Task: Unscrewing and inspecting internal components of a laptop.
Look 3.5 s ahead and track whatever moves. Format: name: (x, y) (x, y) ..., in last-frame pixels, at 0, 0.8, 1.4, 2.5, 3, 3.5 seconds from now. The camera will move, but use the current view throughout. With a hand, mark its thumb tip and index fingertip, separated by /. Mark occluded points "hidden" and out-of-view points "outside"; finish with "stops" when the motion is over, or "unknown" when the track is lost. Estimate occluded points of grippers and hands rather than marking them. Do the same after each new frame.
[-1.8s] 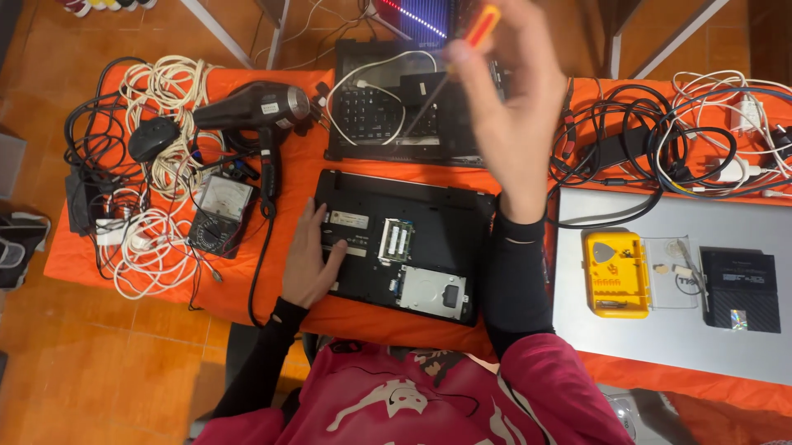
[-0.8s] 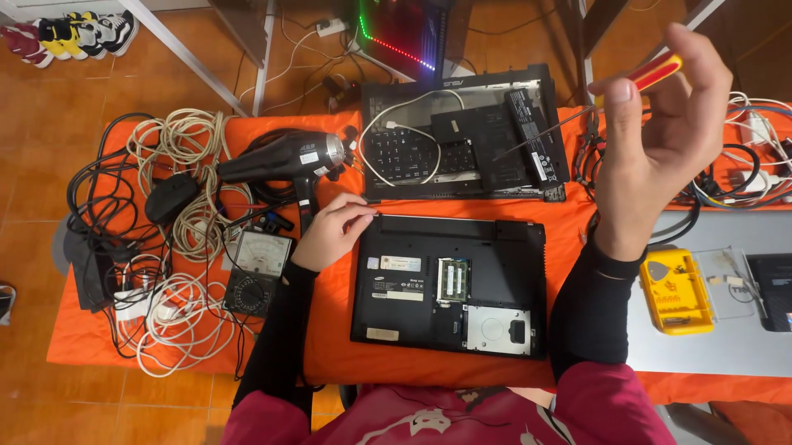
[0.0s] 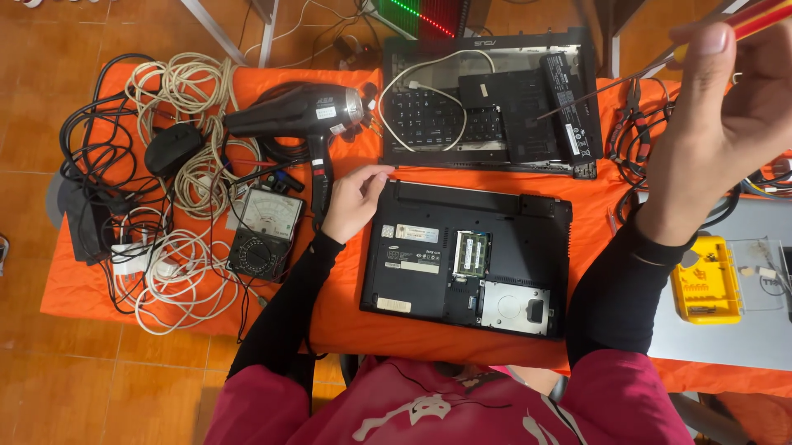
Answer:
red and yellow screwdriver: (666, 59) (669, 59) (670, 59) (723, 145) (668, 197) (698, 208)
left hand: (384, 174)/(390, 167) (381, 172)/(388, 163) (384, 173)/(387, 162) (379, 166)/(383, 157) (372, 168)/(377, 153) (391, 252)/(367, 220)
right hand: (707, 54)/(698, 42) (713, 51)/(700, 47) (707, 50)/(706, 33) (788, 160)/(745, 145) (702, 211)/(712, 199) (732, 233)/(749, 213)

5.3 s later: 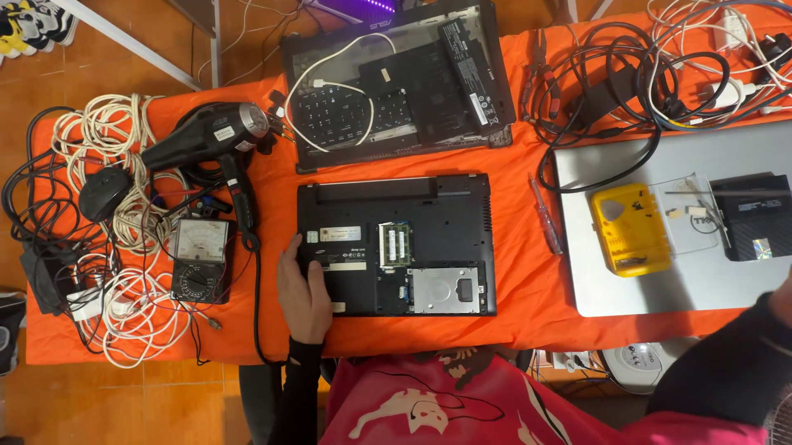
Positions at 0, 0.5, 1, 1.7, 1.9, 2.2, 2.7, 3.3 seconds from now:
red and yellow screwdriver: hidden hidden hidden (718, 199) (715, 201) (717, 215) (724, 233) (724, 206)
left hand: (312, 265)/(298, 240) (302, 251)/(291, 226) (301, 236)/(283, 210) (299, 236)/(286, 214) (299, 234)/(288, 216) stops

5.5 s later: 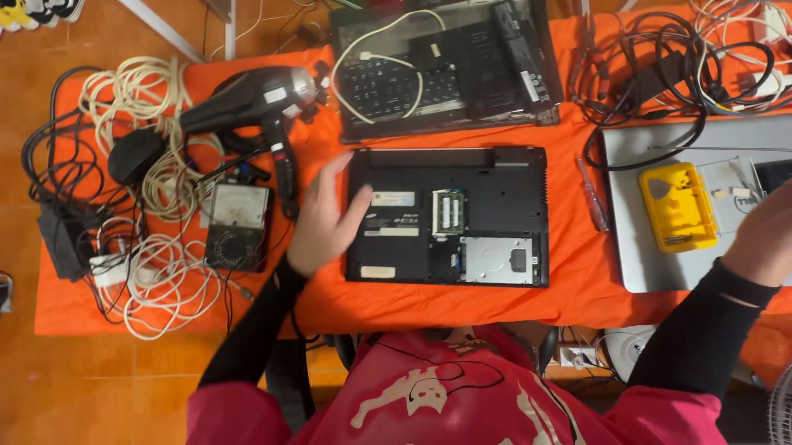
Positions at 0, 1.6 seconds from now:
right hand: outside/(788, 183) (522, 217)/(520, 203)

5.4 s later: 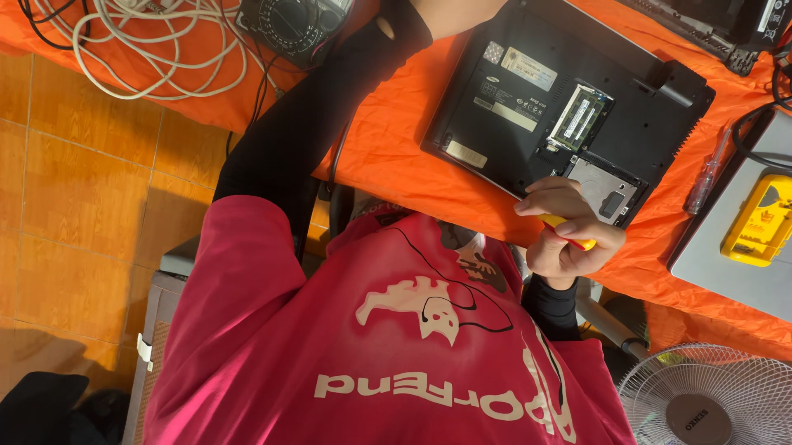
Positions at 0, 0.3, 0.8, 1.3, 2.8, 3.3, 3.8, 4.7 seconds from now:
red and yellow screwdriver: (547, 219) (546, 219) (544, 211) (549, 203) (571, 160) (568, 162) (577, 194) (500, 222)
right hand: (553, 237)/(571, 225) (555, 238)/(573, 226) (560, 235)/(577, 217) (559, 225)/(580, 209) (621, 167)/(626, 156) (618, 172)/(619, 164) (588, 210)/(607, 197) (504, 251)/(513, 259)

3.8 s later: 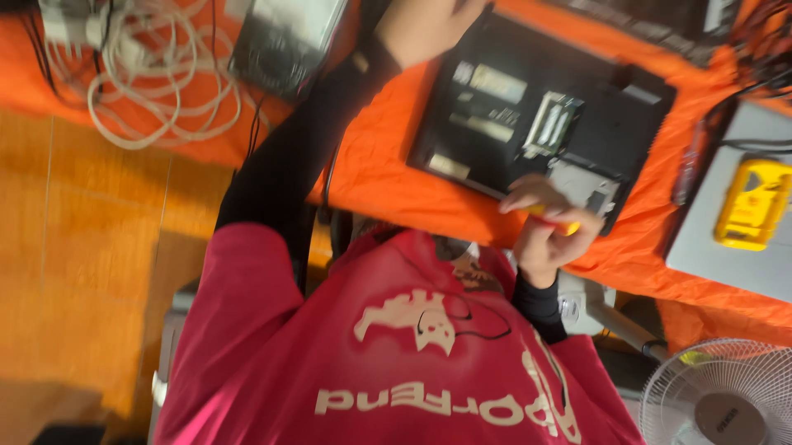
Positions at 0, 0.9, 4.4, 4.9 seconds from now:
red and yellow screwdriver: (535, 211) (476, 243) (470, 214) (450, 182)
right hand: (546, 225)/(561, 211) (484, 269)/(493, 276) (471, 228)/(485, 212) (451, 183)/(457, 156)

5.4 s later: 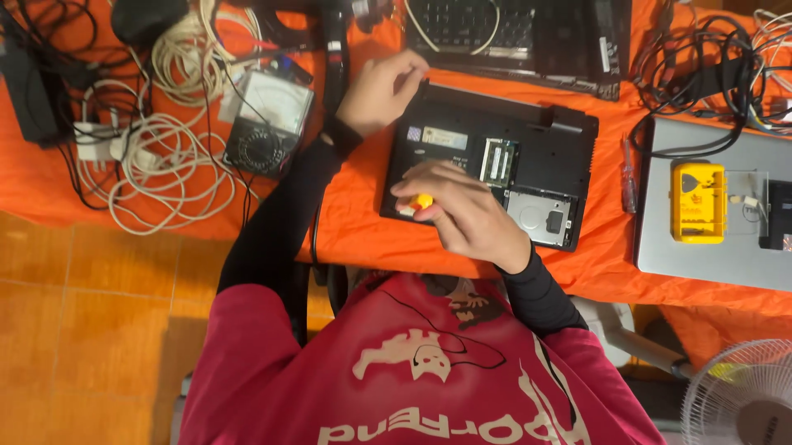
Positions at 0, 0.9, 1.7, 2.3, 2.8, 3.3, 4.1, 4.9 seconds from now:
red and yellow screwdriver: (417, 203) (425, 202) (420, 213) (425, 218) (423, 221) stops
right hand: (414, 204)/(406, 187) (419, 210)/(414, 181) (418, 216)/(412, 199) (425, 218)/(418, 203) (423, 222)/(416, 208) (419, 223)/(416, 209) stops

